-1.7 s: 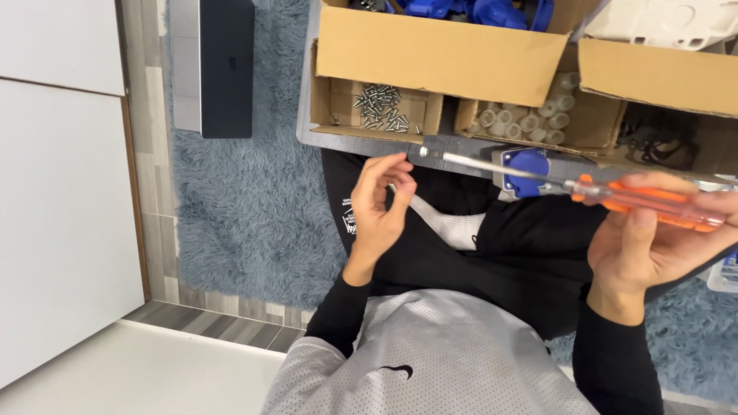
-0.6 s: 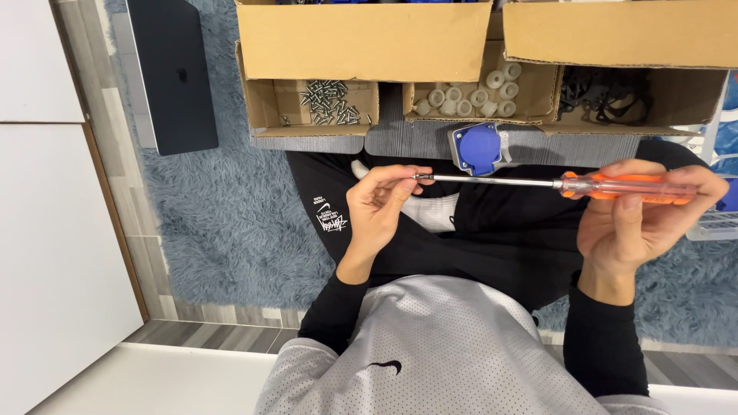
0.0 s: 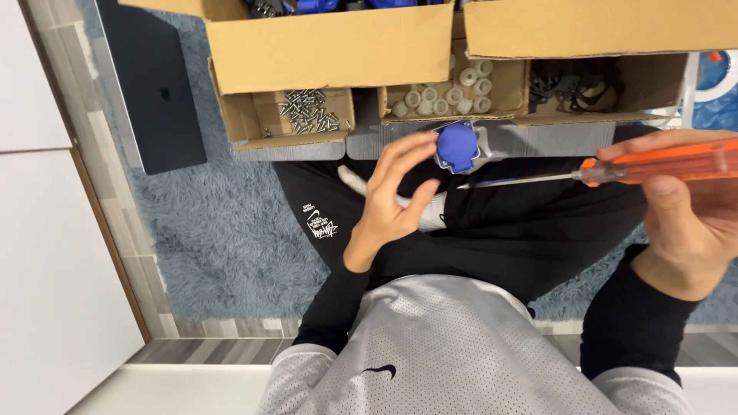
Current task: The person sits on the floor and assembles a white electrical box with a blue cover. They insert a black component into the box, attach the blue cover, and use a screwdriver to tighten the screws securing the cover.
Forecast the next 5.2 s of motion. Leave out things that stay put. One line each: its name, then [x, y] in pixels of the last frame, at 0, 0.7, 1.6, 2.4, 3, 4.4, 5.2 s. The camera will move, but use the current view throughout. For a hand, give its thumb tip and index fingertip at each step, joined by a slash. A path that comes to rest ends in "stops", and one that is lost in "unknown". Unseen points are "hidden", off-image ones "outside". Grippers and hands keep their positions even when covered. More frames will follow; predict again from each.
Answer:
orange-handled screwdriver: [611, 172] [622, 139] [574, 150] [564, 145] [560, 150] [539, 150] [545, 153]
left hand: [434, 181]/[434, 149] [473, 163]/[449, 129] stops
right hand: [658, 171]/[644, 142] [625, 154]/outside [561, 171]/[594, 113] [543, 165]/[581, 99] [515, 155]/[581, 102] [530, 157]/[562, 95] [538, 179]/[552, 122]

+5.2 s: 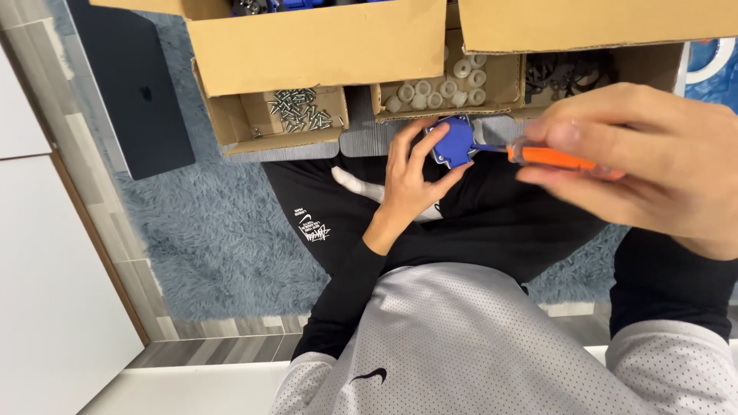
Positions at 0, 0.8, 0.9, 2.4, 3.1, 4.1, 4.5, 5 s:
orange-handled screwdriver: [544, 157] [536, 136] [538, 131] [562, 144] [572, 155] [577, 170] [678, 245] [452, 269]
left hand: [467, 160]/[443, 127] [464, 167]/[443, 135] [463, 167]/[443, 136] [467, 159]/[443, 127] [467, 159]/[442, 126] [468, 159]/[443, 128] [465, 160]/[442, 129] [467, 175]/[434, 125]
right hand: [536, 181]/[551, 128] [574, 181]/[542, 153] [558, 175]/[549, 149] [531, 182]/[568, 154] [546, 190]/[577, 146] [511, 166]/[566, 135] [579, 209]/[610, 188] [448, 273]/[426, 247]

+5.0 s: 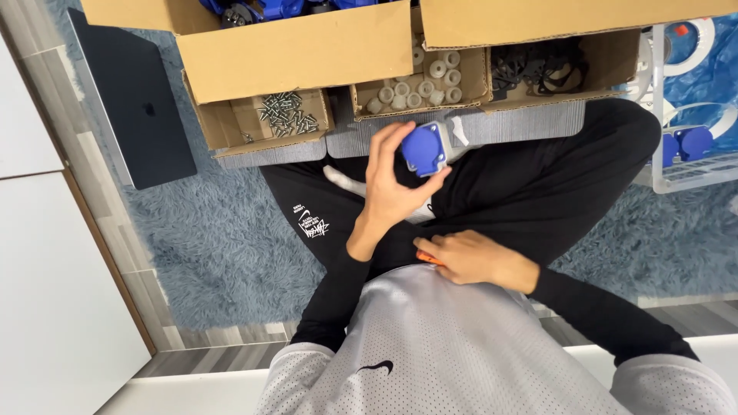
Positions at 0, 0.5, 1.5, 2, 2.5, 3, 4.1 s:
orange-handled screwdriver: [436, 261] [453, 251] stops
white electrical box with blue cover: [424, 149] [440, 183] [441, 181] [439, 179] [433, 177] [430, 173] [430, 171]
left hand: [446, 169]/[409, 122] [451, 212]/[432, 157] [444, 217]/[426, 147] [442, 207]/[437, 155] [438, 203]/[429, 150] [434, 200]/[417, 144] [440, 210]/[415, 138]
right hand: [438, 268]/[417, 244] [481, 163]/[449, 145] [455, 199]/[456, 146] [461, 189]/[448, 145] [454, 205]/[452, 133] [448, 206]/[448, 146] [446, 191]/[445, 139]

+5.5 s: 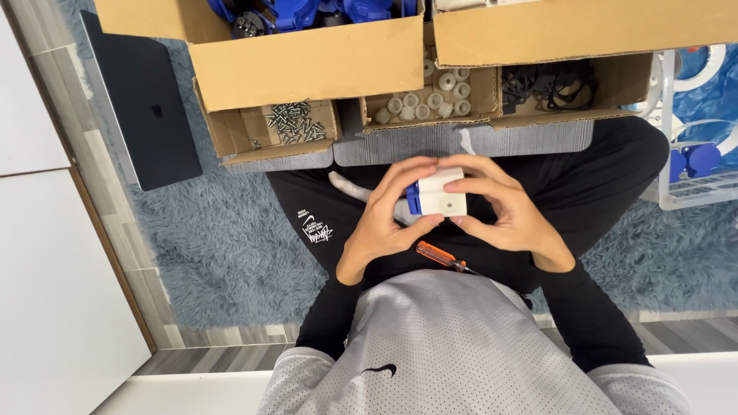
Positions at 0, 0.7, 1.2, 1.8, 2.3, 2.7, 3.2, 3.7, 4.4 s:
right hand: [451, 220]/[443, 177] [459, 215]/[453, 166] [452, 218]/[448, 166] [448, 215]/[440, 181] [455, 203]/[448, 158] [452, 221]/[447, 184] [451, 213]/[448, 170] [452, 212]/[448, 166] [447, 214]/[445, 166]

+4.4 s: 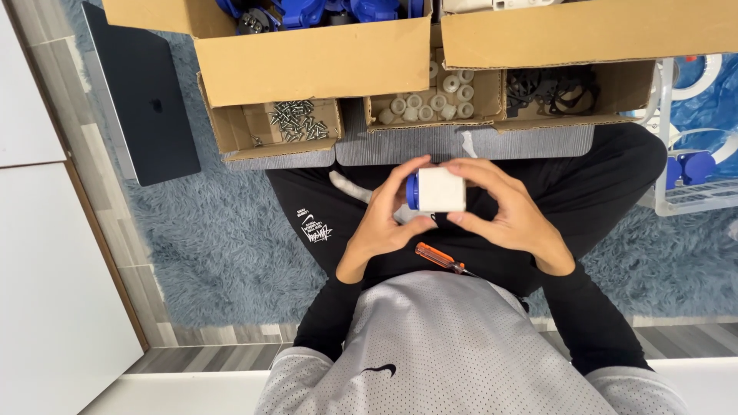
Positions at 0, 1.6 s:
white electrical box with blue cover: [436, 189] outside
left hand: [437, 221]/[427, 157] [478, 233]/[486, 204]
right hand: [450, 214]/[449, 165] outside

